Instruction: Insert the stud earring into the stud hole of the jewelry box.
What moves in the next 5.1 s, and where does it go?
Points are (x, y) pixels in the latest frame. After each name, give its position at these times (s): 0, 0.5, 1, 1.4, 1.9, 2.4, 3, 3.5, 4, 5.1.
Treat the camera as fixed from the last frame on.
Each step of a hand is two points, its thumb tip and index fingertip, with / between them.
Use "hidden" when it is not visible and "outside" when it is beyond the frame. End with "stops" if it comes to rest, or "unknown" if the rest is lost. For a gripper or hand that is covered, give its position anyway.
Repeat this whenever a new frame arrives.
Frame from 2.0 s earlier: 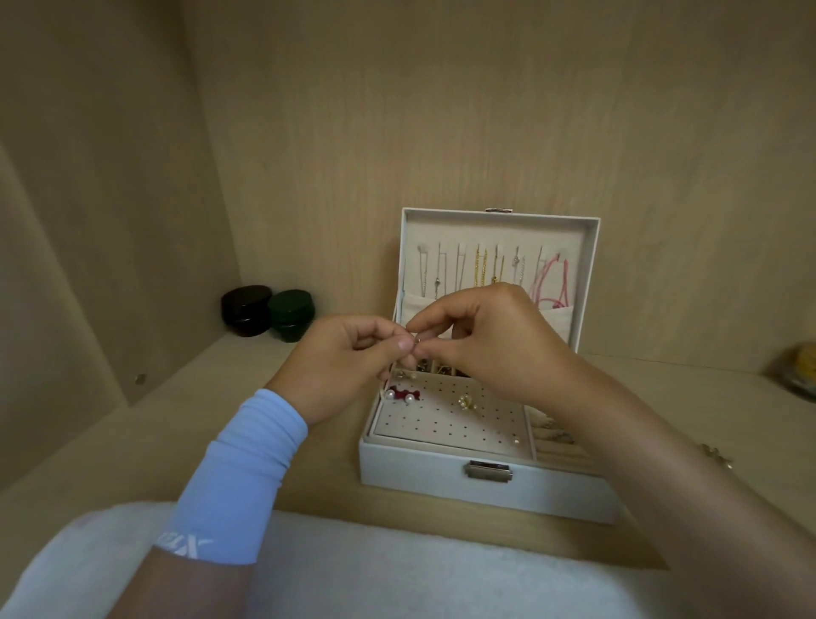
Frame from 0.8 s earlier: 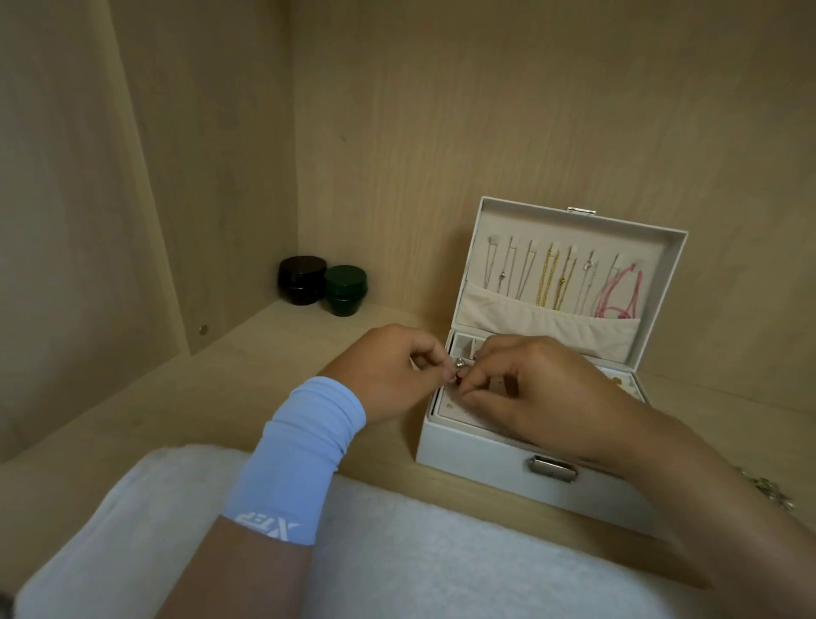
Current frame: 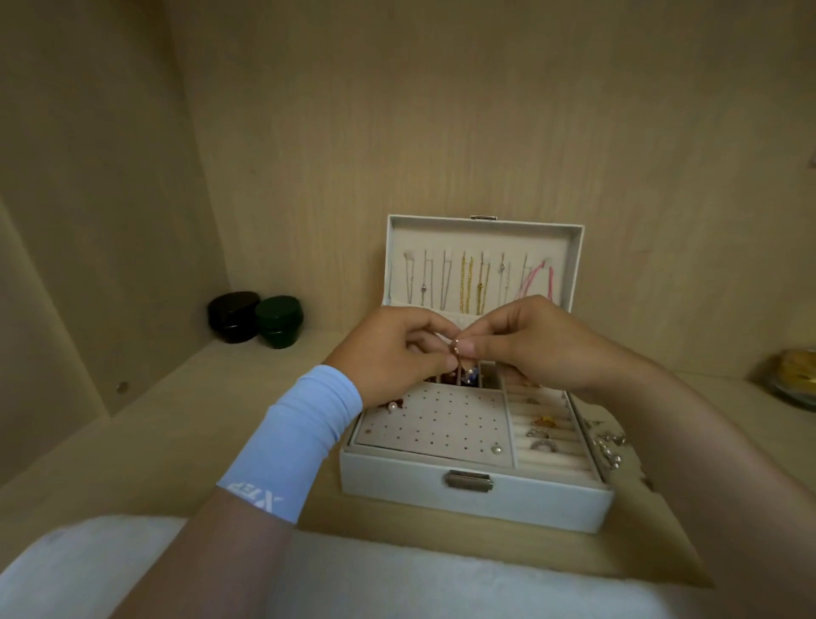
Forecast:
gold dangling earring: (455, 347) (451, 343) (452, 387) (466, 339) (488, 381) hidden hidden (478, 400) stops
left hand: (455, 361)/(463, 339) (459, 348)/(456, 349) (430, 374)/(440, 369) (472, 353)/(467, 341) (466, 383)/(477, 378) (463, 389)/(470, 380) (466, 389)/(472, 381) (475, 384)/(483, 384) (485, 390)/(489, 386) (667, 449)/(670, 442)
right hand: (459, 343)/(453, 349) (454, 341)/(455, 343) (446, 386)/(438, 380) (474, 336)/(471, 339) (492, 384)/(492, 384) (483, 384)/(481, 389) (488, 383)/(484, 390) (496, 370)/(486, 378) (493, 390)/(487, 403) (678, 451)/(668, 440)

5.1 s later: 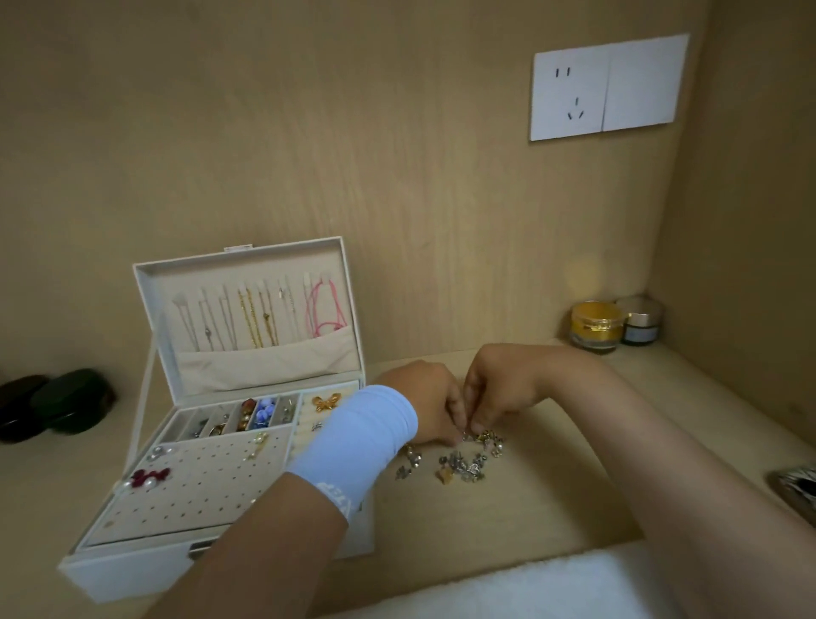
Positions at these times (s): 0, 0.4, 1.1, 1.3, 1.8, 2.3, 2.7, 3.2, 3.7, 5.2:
silver flower stud earring: hidden hidden (418, 393) (412, 399) (362, 386) (221, 465) (201, 488) (201, 488) (201, 488) (199, 494)
silver crystal stud earring: hidden hidden (425, 438) (426, 437) (400, 394) (230, 404) (175, 411) (108, 419) (103, 427) hidden
left hand: (460, 436)/(465, 426) (457, 441)/(458, 433) (416, 395)/(416, 393) (413, 403)/(409, 399) (361, 390)/(373, 382) (221, 468)/(226, 460) (140, 415)/(150, 393) (121, 421)/(127, 426) (101, 430)/(112, 433) (161, 461)/(171, 452)
right hand: (473, 433)/(465, 424) (467, 427)/(460, 419) (426, 448)/(421, 430) (428, 442)/(425, 432) (405, 389)/(395, 397) (243, 400)/(225, 404) (156, 412)/(147, 376) (98, 423)/(108, 417) (101, 431)/(96, 421) (191, 507)/(188, 489)

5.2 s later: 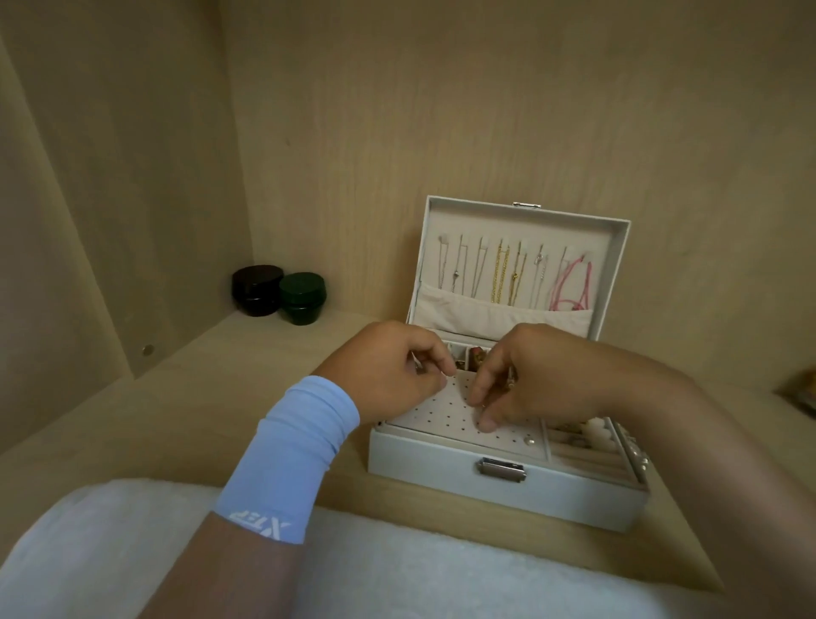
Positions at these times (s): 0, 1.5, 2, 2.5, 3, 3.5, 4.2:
silver flower stud earring: (477, 416) (409, 396) (412, 401) stops
tiny silver stud earring: hidden hidden hidden hidden (699, 436) (699, 436) (682, 427)
left hand: (445, 375)/(459, 371) (407, 397)/(412, 387) (406, 394)/(410, 391) (405, 384)/(413, 388) (593, 354)/(593, 366) (619, 411)/(615, 405) (658, 405)/(663, 411)
right hand: (473, 425)/(465, 408) (412, 399)/(406, 395) (416, 405)/(418, 410) (434, 393)/(416, 399) (662, 367)/(652, 369) (690, 413)/(671, 405) (689, 427)/(682, 423)

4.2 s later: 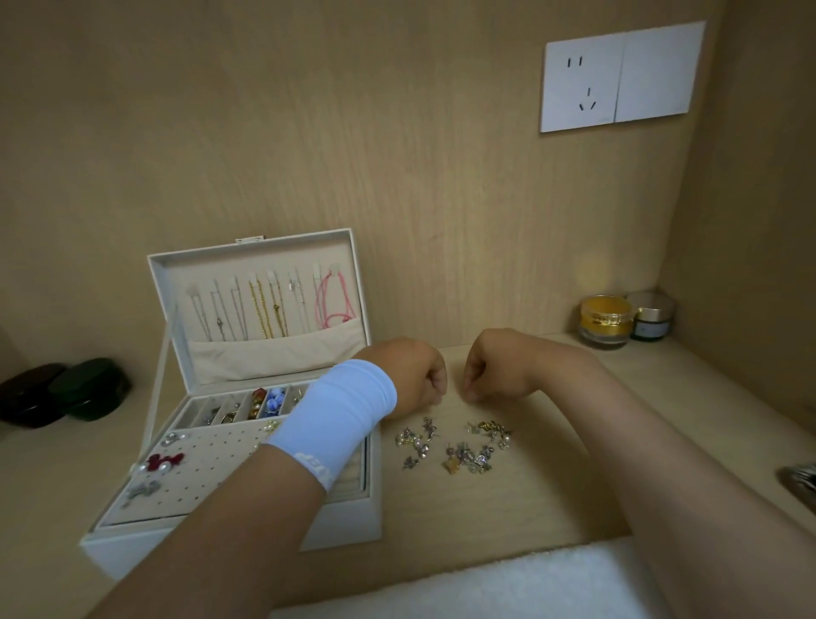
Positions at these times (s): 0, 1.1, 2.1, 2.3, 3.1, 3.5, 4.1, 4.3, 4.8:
tiny silver stud earring: (467, 400) (223, 366) (143, 390) (172, 404) (165, 444) stops
gold square stud earring: hidden hidden hidden hidden hidden (154, 397) (165, 386) (164, 380) (174, 386)
left hand: (431, 390)/(440, 394) (228, 366)/(232, 365) (154, 387)/(165, 391) (160, 403)/(165, 405) (161, 399)/(160, 402) (153, 377)/(170, 384) (158, 381)/(175, 381) (155, 383)/(166, 381) (174, 400)/(166, 400)
right hand: (473, 397)/(466, 396) (227, 374)/(226, 363) (157, 388)/(163, 382) (196, 402)/(183, 401) (186, 437)/(178, 442) (139, 411)/(129, 386) (154, 395)/(150, 371) (154, 379)/(161, 363) (180, 388)/(170, 384)

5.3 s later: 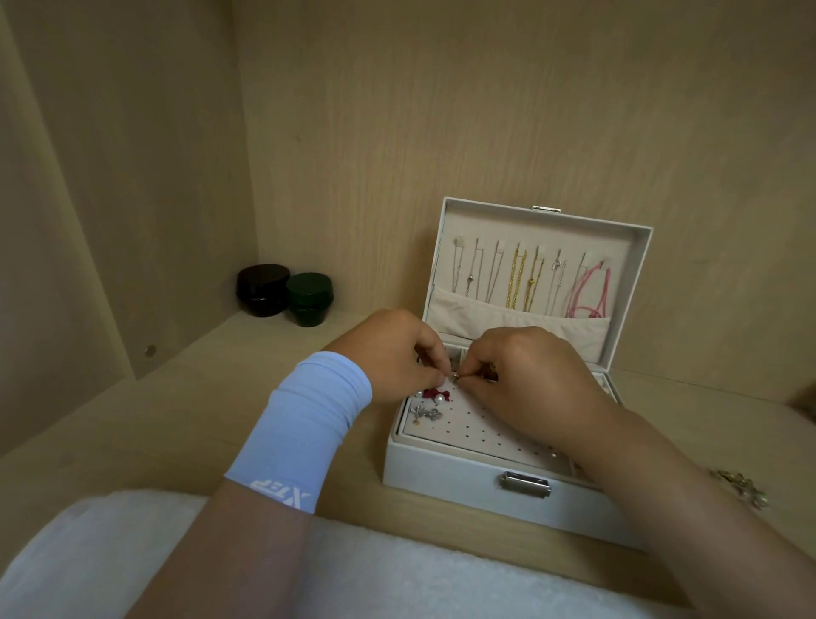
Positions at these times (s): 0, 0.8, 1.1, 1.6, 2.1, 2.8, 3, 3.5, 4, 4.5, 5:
silver key-shaped earring: hidden hidden hidden hidden hidden hidden hidden (532, 410) (493, 426) stops
silver sparkly stud earring: hidden hidden hidden hidden (669, 441) (669, 441) (664, 442) (642, 376) (531, 334) (488, 336) (481, 332)
left hand: (444, 373)/(456, 371) (459, 374)/(461, 383) (508, 351)/(513, 358) (670, 403)/(666, 415) (669, 406)/(673, 402) (646, 348)/(649, 361) (634, 355)/(624, 372) (532, 411)/(544, 409) (508, 387)/(520, 376) (479, 339)/(489, 339) (469, 335)/(473, 334)
right hand: (463, 371)/(460, 377) (490, 356)/(475, 363) (634, 351)/(623, 359) (669, 450)/(643, 438) (680, 418)/(677, 408) (670, 441)/(658, 430) (665, 444)/(651, 434) (645, 375)/(645, 373) (537, 336)/(526, 329) (492, 344)/(487, 339) (478, 342)/(483, 327)

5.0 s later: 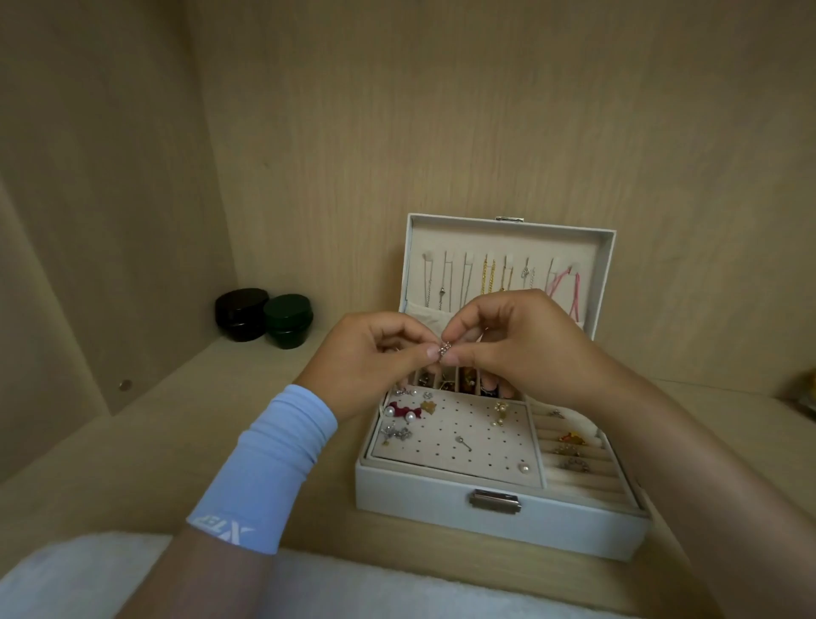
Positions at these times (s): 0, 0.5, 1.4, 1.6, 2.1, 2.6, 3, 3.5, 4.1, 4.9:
silver key-shaped earring: (462, 443) (462, 443) hidden hidden (448, 440) (457, 372) (459, 347) (501, 428) (494, 461) hidden
silver sparkly stud earring: (444, 348) (432, 342) (414, 428) (413, 430) (417, 434) stops
left hand: (434, 352)/(438, 349) (435, 356)/(439, 355) (408, 431)/(413, 419) (407, 431)/(414, 419) (432, 426)/(436, 425) (456, 385)/(462, 383) (463, 360)/(463, 360) (492, 434)/(492, 427) (491, 461)/(492, 446) (647, 401)/(647, 410)
right hand: (441, 359)/(446, 343) (437, 347)/(431, 343) (417, 436)/(412, 436) (417, 440)/(412, 443) (442, 440)/(445, 433) (459, 377)/(458, 383) (462, 347)/(460, 342) (506, 427)/(501, 424) (497, 459)/(494, 460) (707, 432)/(690, 428)

